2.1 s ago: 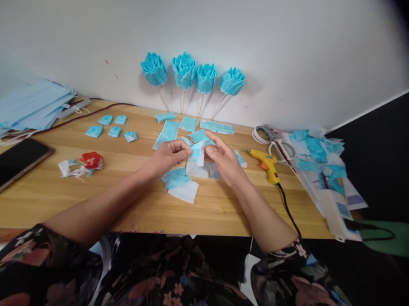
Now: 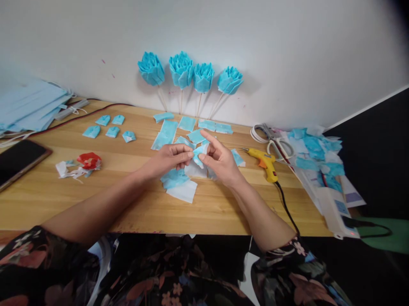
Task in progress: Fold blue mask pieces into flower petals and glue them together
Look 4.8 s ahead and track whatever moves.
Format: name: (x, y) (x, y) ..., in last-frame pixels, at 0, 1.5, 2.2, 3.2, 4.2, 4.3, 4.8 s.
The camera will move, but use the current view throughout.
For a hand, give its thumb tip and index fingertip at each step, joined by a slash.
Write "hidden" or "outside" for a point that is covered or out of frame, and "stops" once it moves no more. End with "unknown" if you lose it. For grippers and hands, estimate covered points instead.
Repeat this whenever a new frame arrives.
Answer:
folded blue and white mask piece: (200, 155) (196, 155) (196, 154) (192, 147) (198, 151) (197, 151) (189, 147)
left hand: (195, 154)/(191, 160) (195, 156)/(187, 159) (196, 157)/(188, 159) (192, 149)/(185, 152) (193, 147)/(192, 153) (194, 148)/(192, 154) (189, 149)/(184, 152)
right hand: (198, 155)/(198, 132) (202, 149)/(201, 129) (210, 141)/(206, 128) (195, 154)/(194, 134) (199, 154)/(198, 131) (199, 154)/(197, 131) (219, 136)/(215, 125)

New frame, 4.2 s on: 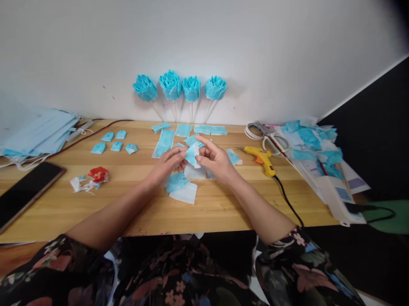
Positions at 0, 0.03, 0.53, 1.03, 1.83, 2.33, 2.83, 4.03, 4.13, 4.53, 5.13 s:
folded blue and white mask piece: (194, 155) (193, 155) (185, 152) (186, 150) (187, 150) (186, 149) (186, 150) (186, 150) (186, 150) (186, 149) (183, 148)
yellow hot glue gun: (263, 158) (263, 158) (263, 158) (263, 158) (263, 155) (227, 146) (221, 151) stops
left hand: (188, 152)/(189, 157) (189, 153)/(189, 158) (186, 153)/(182, 158) (186, 152)/(182, 157) (187, 151)/(181, 159) (186, 150)/(174, 162) (186, 151)/(176, 163) (186, 151)/(175, 163) (186, 151)/(175, 163) (185, 149)/(175, 162) (183, 148)/(173, 161)
right hand: (195, 157)/(192, 136) (195, 157)/(192, 136) (211, 139)/(207, 129) (264, 167)/(265, 165) (263, 160)/(258, 172) (237, 144)/(222, 160) (229, 150)/(215, 168) (225, 151)/(217, 164) stops

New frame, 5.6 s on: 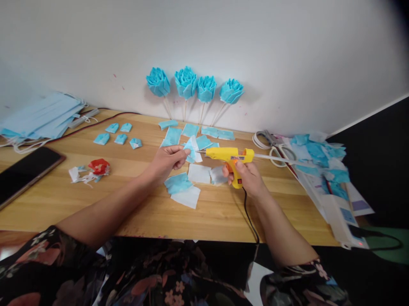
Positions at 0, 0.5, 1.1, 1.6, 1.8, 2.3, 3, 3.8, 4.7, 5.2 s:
yellow hot glue gun: (231, 159) (231, 159) (240, 153) (275, 172) stops
left hand: (192, 150)/(180, 163) (192, 150)/(180, 163) (192, 149)/(178, 160) (195, 153)/(180, 162) (195, 152)/(179, 162) (198, 156)/(182, 166) stops
right hand: (236, 159)/(225, 170) (235, 161)/(225, 170) (245, 152)/(228, 162) (284, 163)/(269, 172) (288, 172)/(284, 182) (217, 163)/(211, 155) (206, 163)/(203, 165) (206, 163)/(197, 166) (206, 163)/(199, 162) (204, 164)/(200, 167)

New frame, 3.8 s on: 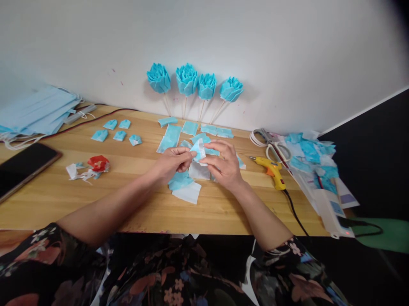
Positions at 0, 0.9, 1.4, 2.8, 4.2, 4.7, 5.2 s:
left hand: (200, 152)/(186, 164) (198, 153)/(185, 163) (198, 153)/(185, 163) (202, 158)/(188, 168) (201, 159)/(192, 164) (204, 160)/(198, 162) (202, 163)/(193, 167)
right hand: (207, 159)/(198, 162) (207, 159)/(201, 157) (206, 161)/(202, 163) (207, 156)/(207, 149) (202, 160)/(201, 140) (203, 159)/(205, 135) (207, 153)/(202, 152)

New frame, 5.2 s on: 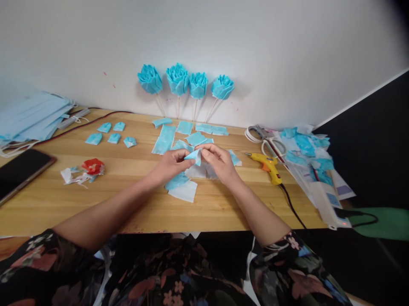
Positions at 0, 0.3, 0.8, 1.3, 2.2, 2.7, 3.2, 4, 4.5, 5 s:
left hand: (197, 161)/(188, 166) (198, 163)/(189, 168) (196, 160)/(186, 170) (195, 157)/(186, 166) (200, 165)/(190, 169) (196, 160)/(189, 167) (196, 159)/(187, 164) (196, 157)/(191, 161) (196, 157)/(191, 160) (193, 153)/(192, 160)
right hand: (201, 150)/(196, 151) (200, 153)/(200, 157) (198, 155)/(197, 153) (203, 155)/(196, 146) (200, 155)/(197, 139) (201, 157)/(200, 134) (205, 159)/(198, 139) (204, 160)/(196, 140) (200, 157)/(194, 141) (198, 159)/(193, 143)

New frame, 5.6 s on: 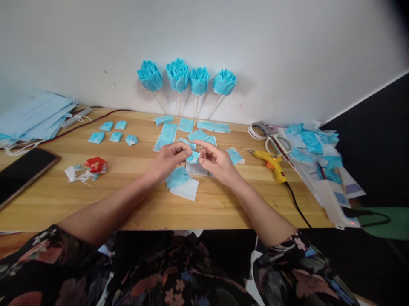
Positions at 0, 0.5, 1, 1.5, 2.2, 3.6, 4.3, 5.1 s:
folded blue and white mask piece: (194, 157) (197, 147) (194, 148) (199, 151) stops
right hand: (199, 160)/(191, 142) (203, 150)/(199, 134) (199, 153)/(194, 138) (203, 153)/(200, 137) (203, 151)/(198, 137) (198, 159)/(194, 138) (202, 153)/(198, 137) (201, 154)/(198, 137)

